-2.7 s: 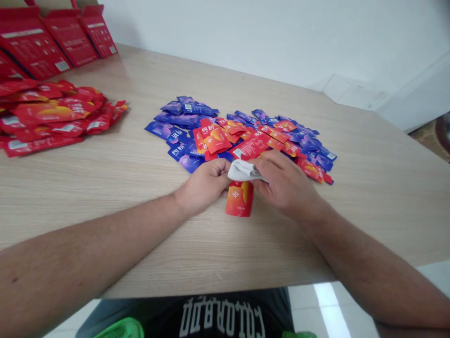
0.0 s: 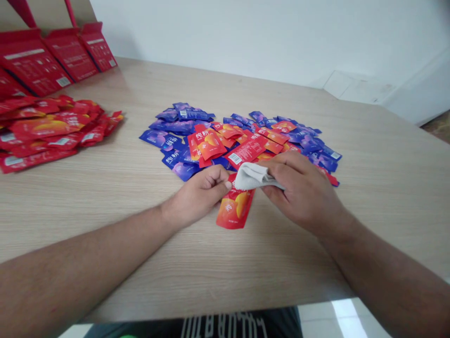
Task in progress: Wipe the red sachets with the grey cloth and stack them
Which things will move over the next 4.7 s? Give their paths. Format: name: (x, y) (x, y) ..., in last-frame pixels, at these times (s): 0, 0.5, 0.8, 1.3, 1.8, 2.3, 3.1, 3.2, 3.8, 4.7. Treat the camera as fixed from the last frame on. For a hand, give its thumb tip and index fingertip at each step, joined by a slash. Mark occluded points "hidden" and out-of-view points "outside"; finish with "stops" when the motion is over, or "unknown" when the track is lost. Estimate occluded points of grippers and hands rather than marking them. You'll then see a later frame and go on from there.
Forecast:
red sachet: (236, 202) (233, 200) (233, 200) (232, 193) (232, 193) (233, 201) (233, 201) (231, 194) (231, 199) (232, 203)
grey cloth: (252, 177) (239, 185) (239, 189) (230, 208) (231, 211) (240, 188) (241, 187) (233, 208) (244, 185) (238, 190)
left hand: (237, 185)/(227, 189) (233, 178)/(222, 183) stops
right hand: (261, 182)/(254, 171) (248, 194)/(239, 184) (248, 196)/(237, 185) (245, 203)/(233, 193) (246, 205)/(233, 197) (250, 194)/(240, 185) (252, 194)/(243, 185) (249, 203)/(237, 197) (252, 192)/(246, 186) (250, 195)/(240, 185)

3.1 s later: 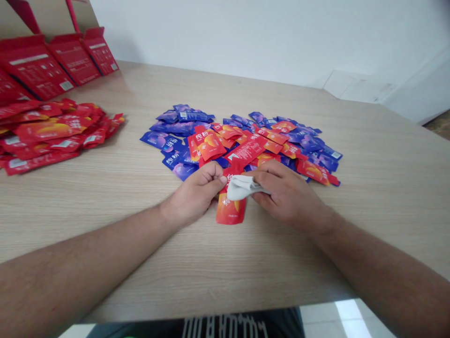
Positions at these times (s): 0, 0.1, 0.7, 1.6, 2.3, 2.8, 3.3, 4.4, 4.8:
grey cloth: (241, 187) (233, 208) (244, 185) (238, 190) (236, 195) (243, 181) (233, 203) (235, 201) (233, 212)
right hand: (252, 194)/(243, 186) (249, 204)/(237, 198) (252, 192)/(247, 186) (250, 195)/(240, 186) (250, 198)/(240, 192) (254, 190)/(247, 181) (251, 196)/(244, 192) (253, 195)/(245, 190) (252, 202)/(242, 198)

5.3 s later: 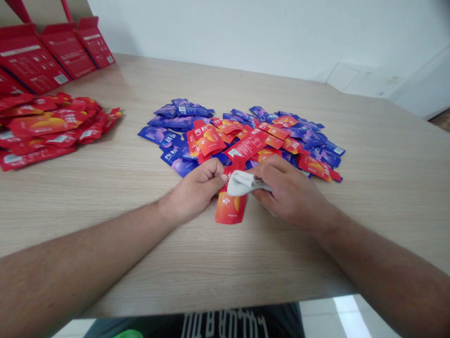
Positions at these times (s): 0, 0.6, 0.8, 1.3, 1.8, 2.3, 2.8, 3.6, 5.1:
red sachet: (232, 199) (234, 206) (227, 205) (228, 192) (216, 205) (237, 196) (237, 199) (232, 197) (232, 188)
grey cloth: (242, 183) (252, 172) (241, 186) (255, 200) (258, 201) (265, 186) (268, 179) (239, 190) (229, 212)
left hand: (232, 177)/(222, 182) (237, 187)/(225, 190) (234, 182)/(225, 185) (230, 173)/(221, 174) (238, 185)/(234, 216) (238, 182)/(232, 189) (236, 188)/(227, 190) (237, 183)/(226, 185) (233, 180)/(222, 181)
right hand: (253, 191)/(246, 185) (258, 180)/(257, 174) (255, 190)/(247, 182) (256, 205)/(252, 195) (250, 208)/(242, 184) (254, 185)/(250, 172) (259, 175)/(262, 167) (250, 195)/(242, 185) (245, 209)/(236, 202)

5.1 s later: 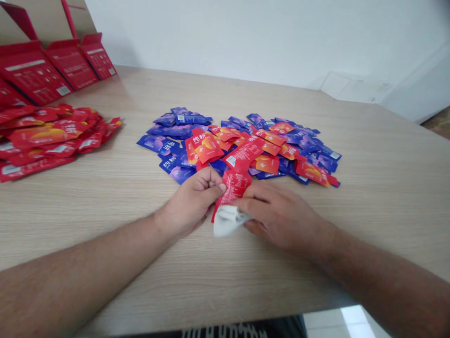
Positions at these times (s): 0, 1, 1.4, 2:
grey cloth: (228, 220) (227, 228) (229, 226) (237, 199)
right hand: (244, 216)/(234, 209) (244, 218)/(237, 211) (246, 215)/(237, 208) (248, 208)/(241, 199)

